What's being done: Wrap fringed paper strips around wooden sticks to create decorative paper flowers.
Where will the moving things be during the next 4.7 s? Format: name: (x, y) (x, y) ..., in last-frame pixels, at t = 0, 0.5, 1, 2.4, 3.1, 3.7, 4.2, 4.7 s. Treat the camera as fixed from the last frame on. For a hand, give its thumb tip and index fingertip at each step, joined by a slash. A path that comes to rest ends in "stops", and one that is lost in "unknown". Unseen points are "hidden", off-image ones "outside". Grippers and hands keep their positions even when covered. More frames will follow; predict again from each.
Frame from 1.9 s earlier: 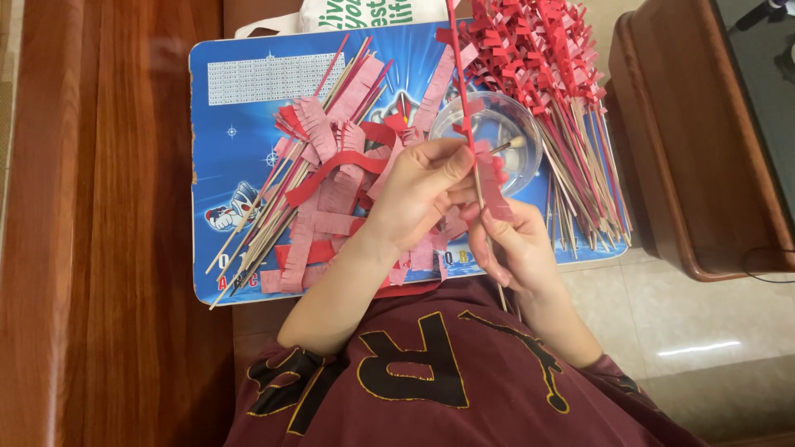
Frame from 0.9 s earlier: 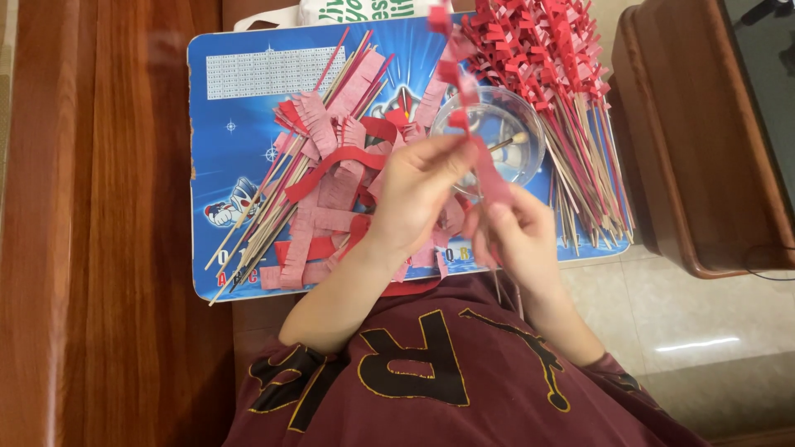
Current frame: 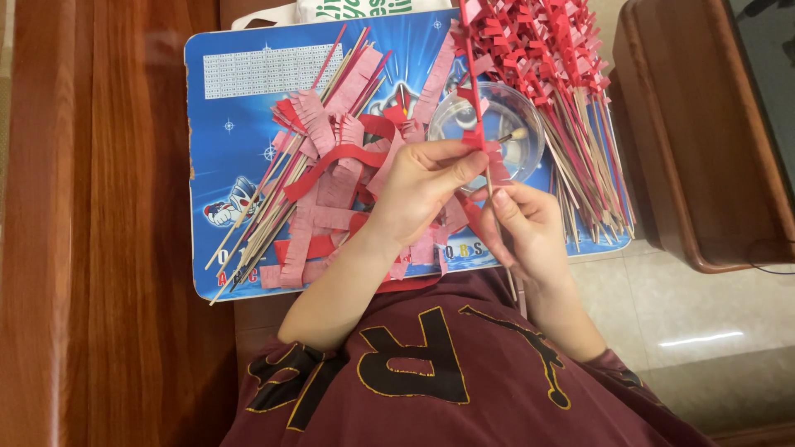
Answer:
wooden stick wrapped with red fringed paper: (481, 139) (457, 135) (444, 137) (473, 133) (484, 139) (490, 142) (493, 139) (480, 137)
left hand: (475, 163)/(488, 151) (450, 139)/(459, 129) (433, 131)/(441, 125) (453, 127)/(473, 116) (478, 155)/(496, 130) (484, 159)/(502, 140) (480, 155)/(502, 135) (474, 153)/(486, 141)
right hand: (504, 192)/(477, 196) (509, 156)/(501, 136) (535, 128)/(523, 103) (494, 186)/(486, 165) (503, 189)/(498, 165) (506, 190)/(491, 170) (506, 189)/(495, 165) (493, 190)/(489, 163)

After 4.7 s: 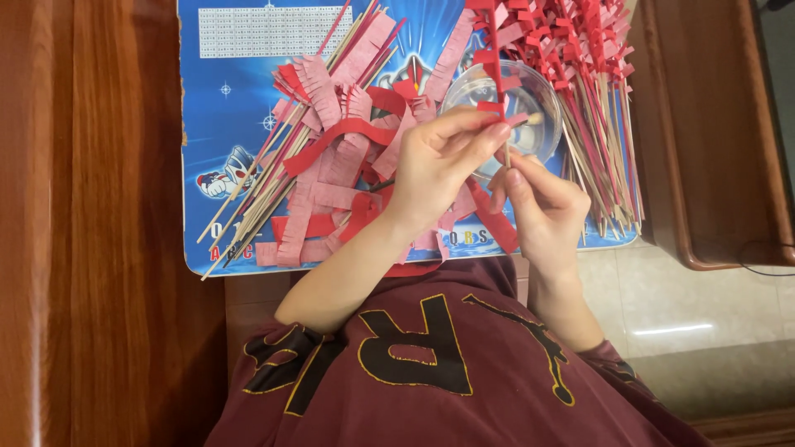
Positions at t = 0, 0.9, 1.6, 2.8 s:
wooden stick wrapped with red fringed paper: (503, 118) (641, 92) hidden hidden
left hand: (497, 135)/(509, 123) (426, 98)/(449, 78) (326, 108)/(323, 78) (306, 43)/(306, 45)
right hand: (511, 176)/(508, 147) (642, 128)/(646, 117) (622, 131)/(632, 116) (625, 134)/(628, 131)

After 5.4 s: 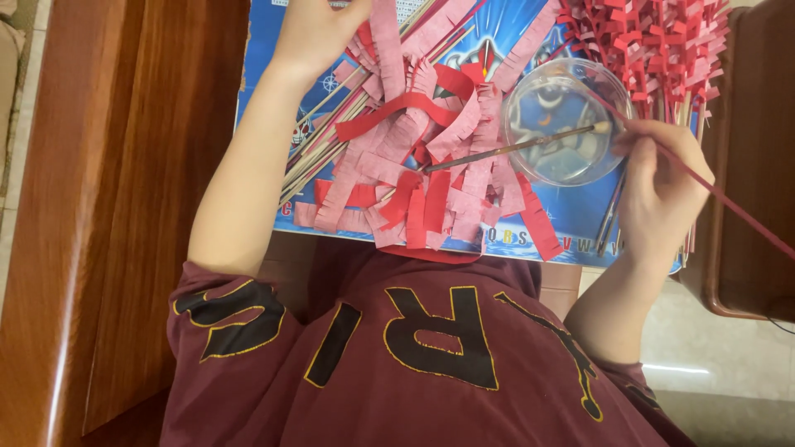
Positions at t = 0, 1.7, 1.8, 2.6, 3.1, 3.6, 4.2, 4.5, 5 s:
thin red-tinted wooden stick: (677, 161) (635, 133) (634, 126) (647, 122) (660, 122) (646, 127) (657, 141) (663, 144) (662, 136)
pink and red fringed paper strip: hidden hidden hidden (609, 99) (613, 112) (664, 42) (666, 71) (619, 146) (630, 123)
right hand: (642, 141)/(630, 131) (625, 169)/(640, 139) (622, 173)/(640, 139) (628, 181)/(644, 153) (628, 182)/(646, 154) (612, 186)/(631, 161) (617, 193)/(640, 173) (625, 199)/(638, 173) (623, 203)/(630, 186)

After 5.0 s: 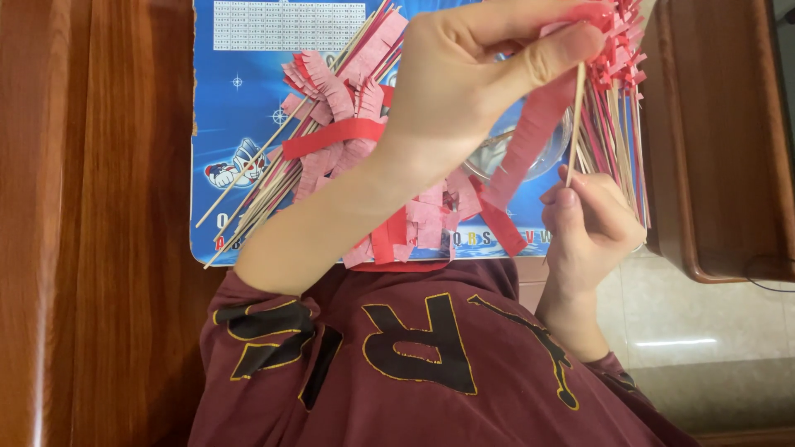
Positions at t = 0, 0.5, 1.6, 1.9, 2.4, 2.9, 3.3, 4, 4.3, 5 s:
thin red-tinted wooden stick: (576, 124) (559, 125) (555, 127) (544, 127) (535, 133) (525, 128) (524, 129) (532, 129) stops
pink and red fringed paper strip: (537, 118) (517, 123) (513, 129) (522, 115) (564, 97) (502, 133) (494, 121) (507, 124) stops
left hand: (578, 45)/(584, 24) (542, 42)/(550, 19) (545, 51)/(543, 27) (544, 44)/(537, 22) (536, 48)/(536, 41) (517, 44)/(524, 34) (519, 64)/(518, 29) (520, 71)/(508, 16) (517, 74)/outside (523, 91)/(502, 5)
right hand: (563, 189)/(567, 173) (556, 191)/(556, 170) (546, 185)/(550, 169) (542, 186)/(550, 168) (528, 188)/(538, 170) (525, 189)/(526, 167) (525, 182)/(524, 164) (527, 181)/(533, 173) stops

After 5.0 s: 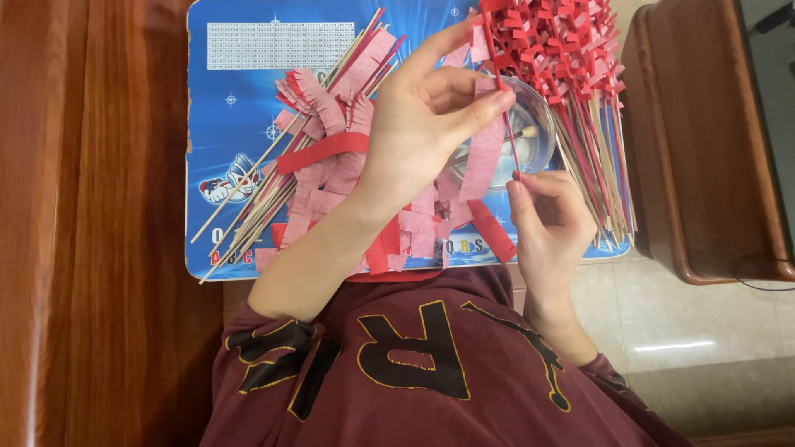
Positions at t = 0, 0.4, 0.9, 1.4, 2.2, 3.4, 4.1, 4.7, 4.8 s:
thin red-tinted wooden stick: (512, 143) (516, 141) (519, 141) (515, 140) (519, 143) (505, 140) (443, 120) (451, 115) (458, 111)
pink and red fringed paper strip: (487, 130) (495, 126) (504, 128) (503, 124) (510, 123) (485, 104) (414, 79) (416, 67) (422, 64)
left hand: (503, 102)/(480, 23) (507, 112)/(483, 31) (515, 132)/(495, 46) (511, 140)/(491, 65) (516, 155)/(500, 79) (496, 138)/(480, 70) (451, 126)/(429, 67) (451, 109)/(434, 63) (458, 107)/(441, 63)
right hand: (513, 187)/(519, 181) (515, 184)/(524, 179) (513, 182)/(532, 178) (517, 180)/(518, 175) (516, 181)/(532, 174) (520, 173)/(521, 159) (542, 121)/(536, 85) (555, 119)/(545, 79) (557, 123)/(546, 81)

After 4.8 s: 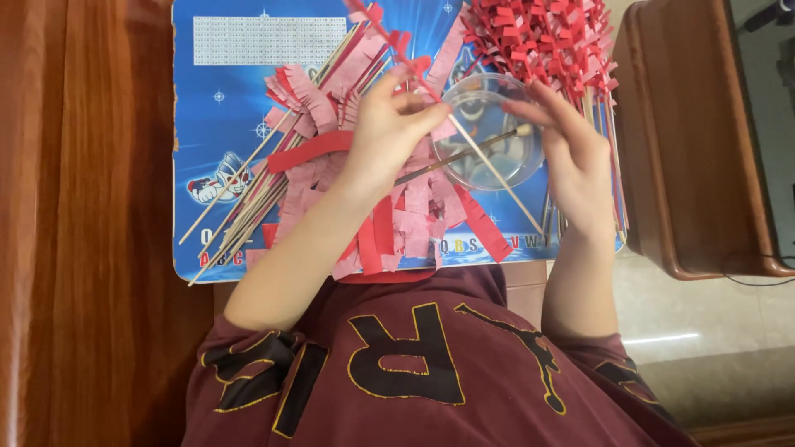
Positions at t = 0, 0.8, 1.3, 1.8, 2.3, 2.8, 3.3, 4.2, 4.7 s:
thin red-tinted wooden stick: (447, 113) (459, 116) (481, 117) (472, 126) (477, 134) (478, 133) (483, 138) (491, 143) (480, 145)
pink and red fringed paper strip: (410, 65) (424, 67) (461, 79) (455, 83) (461, 88) (467, 85) (478, 84) (490, 89) (470, 93)
left hand: (447, 109)/(429, 64) (450, 106)/(428, 56) (444, 108)/(450, 65) (463, 128)/(459, 80) (477, 142)/(478, 106) (479, 140)/(486, 127) (483, 144)/(489, 132) (472, 148)/(475, 132) (470, 147)/(475, 132)
right hand: (548, 126)/(536, 83) (496, 164)/(488, 129) (500, 154)/(494, 140) (494, 165)/(486, 150) (487, 166)/(491, 149) (488, 171)/(489, 151) (480, 180)/(481, 165) (483, 178)/(489, 171) (477, 180)/(485, 172)

